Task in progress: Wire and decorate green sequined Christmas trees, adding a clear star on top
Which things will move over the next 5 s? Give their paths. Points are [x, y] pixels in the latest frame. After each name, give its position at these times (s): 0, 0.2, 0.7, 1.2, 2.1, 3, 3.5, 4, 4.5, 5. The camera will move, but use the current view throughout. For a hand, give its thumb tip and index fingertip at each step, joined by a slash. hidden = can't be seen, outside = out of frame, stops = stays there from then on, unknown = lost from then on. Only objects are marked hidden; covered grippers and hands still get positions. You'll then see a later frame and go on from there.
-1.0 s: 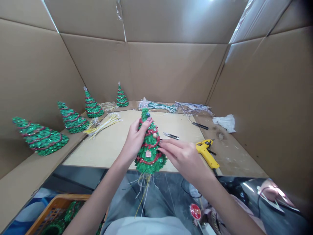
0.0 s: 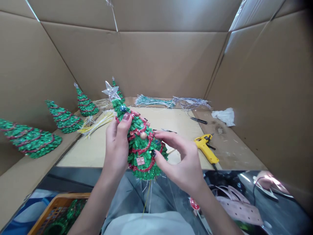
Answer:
green sequined tree with clear star and wires: [141, 144] [140, 146] [140, 146] [139, 146] [131, 140] [136, 138] [139, 136] stops
yellow hot glue gun: [204, 146] [204, 146] [204, 146] [204, 146] [203, 147] [206, 150] [180, 163] [181, 159] [182, 159] [183, 162]
left hand: [130, 112]/[138, 115] [131, 113]/[137, 116] [128, 111]/[136, 114] [125, 114]/[134, 116] [118, 118]/[123, 119] [129, 121]/[130, 124] [132, 121]/[134, 124] [132, 120]/[136, 122] [132, 120]/[135, 124] [131, 120]/[135, 124]
right hand: [157, 151]/[153, 138] [156, 151]/[152, 141] [158, 153]/[153, 140] [156, 155]/[154, 140] [204, 136]/[206, 138] [197, 156]/[198, 162] [172, 166]/[173, 173] [172, 162]/[170, 166] [172, 163]/[171, 168] [173, 167]/[171, 169]

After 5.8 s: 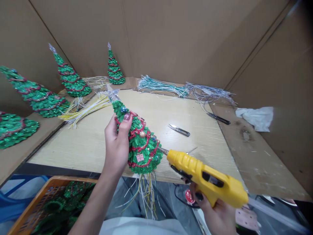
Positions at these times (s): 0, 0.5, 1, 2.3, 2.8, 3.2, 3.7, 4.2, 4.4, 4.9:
green sequined tree with clear star and wires: [139, 140] [140, 145] [143, 148] [151, 138] [151, 139] [150, 141] [147, 141] [143, 145] [143, 153] [135, 154]
yellow hot glue gun: [208, 180] [202, 180] [207, 177] [206, 131] [208, 129] [211, 131] [217, 144] [240, 157] [279, 155] [258, 142]
left hand: [131, 114]/[134, 117] [139, 118]/[143, 120] [144, 123]/[148, 124] [154, 108]/[155, 115] [153, 109]/[156, 115] [152, 110]/[154, 114] [146, 108]/[151, 113] [136, 105]/[140, 112] [132, 107]/[138, 113] [121, 111]/[129, 116]
right hand: [195, 189]/[188, 183] [196, 194]/[186, 177] [208, 195]/[201, 187] [214, 162]/[222, 156] [218, 158]/[234, 162] [239, 172]/[233, 163] [248, 179]/[224, 164] [246, 183]/[230, 175] [257, 168]/[237, 167] [253, 145]/[253, 140]

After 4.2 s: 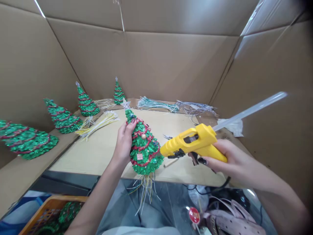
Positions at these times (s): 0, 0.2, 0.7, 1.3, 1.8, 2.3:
green sequined tree with clear star and wires: [142, 144] [142, 148] [137, 151] [121, 146] [71, 132] [61, 160]
yellow hot glue gun: [192, 142] [200, 137] [227, 142] [227, 151] [253, 169] [253, 169]
left hand: [138, 119]/[140, 124] [136, 120]/[139, 124] [130, 123]/[133, 127] [108, 121]/[112, 125] [22, 92]/[50, 98] unknown
right hand: [199, 158]/[197, 160] [202, 149]/[200, 154] [227, 145]/[228, 143] [226, 150]/[229, 145] [131, 151]/[139, 127] [96, 173]/[98, 181]

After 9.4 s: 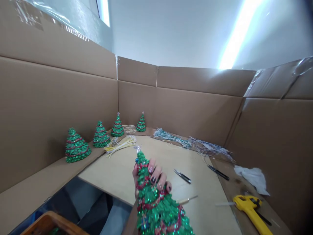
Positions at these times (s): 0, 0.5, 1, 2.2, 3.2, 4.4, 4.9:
green sequined tree with clear star and wires: hidden [157, 208] [189, 216] [242, 171] [248, 175] [189, 154] [151, 144]

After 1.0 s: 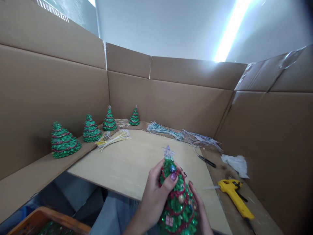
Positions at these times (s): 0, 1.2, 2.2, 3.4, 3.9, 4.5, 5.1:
green sequined tree with clear star and wires: [177, 201] [225, 159] [231, 162] [179, 145] [142, 137] [92, 133] [119, 124]
left hand: [177, 171]/[178, 170] [171, 184]/[174, 180] [164, 197]/[167, 195] [161, 163]/[170, 174] [136, 162]/[134, 171] [87, 165]/[88, 174] [88, 117]/[84, 114]
right hand: [191, 204]/[188, 187] [249, 191]/[212, 159] [264, 182]/[217, 155] [192, 155]/[171, 149] [148, 140]/[138, 140] [89, 145]/[94, 141] [120, 129]/[118, 129]

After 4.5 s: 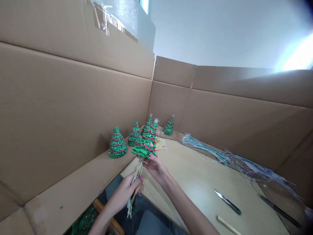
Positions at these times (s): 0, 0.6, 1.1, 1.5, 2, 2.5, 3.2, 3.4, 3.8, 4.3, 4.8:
green sequined tree with clear star and wires: [147, 142] [174, 139] [241, 160] [283, 175] outside outside [295, 181] [270, 164] [168, 133] [137, 129] [133, 131]
green sequined tree without star: [135, 134] [135, 134] [137, 136] [137, 137] [133, 138] [169, 149] [196, 171] stops
left hand: [145, 175]/[141, 183] [137, 123]/[134, 119] [140, 126]/[136, 124] [139, 127]/[135, 125] [132, 127]/[126, 125] [169, 135]/[168, 132] [208, 156]/[203, 147] [211, 157]/[210, 157] [170, 164]/[167, 157] [139, 149]/[138, 147] [136, 150]/[133, 148]
right hand: [148, 156]/[148, 150] [177, 145]/[171, 143] [247, 168]/[234, 160] [285, 184]/[265, 172] outside/[291, 182] outside/[298, 184] outside/[281, 176] [283, 184]/[256, 166] [166, 145]/[167, 141] [137, 133]/[138, 131] [134, 135]/[136, 133]

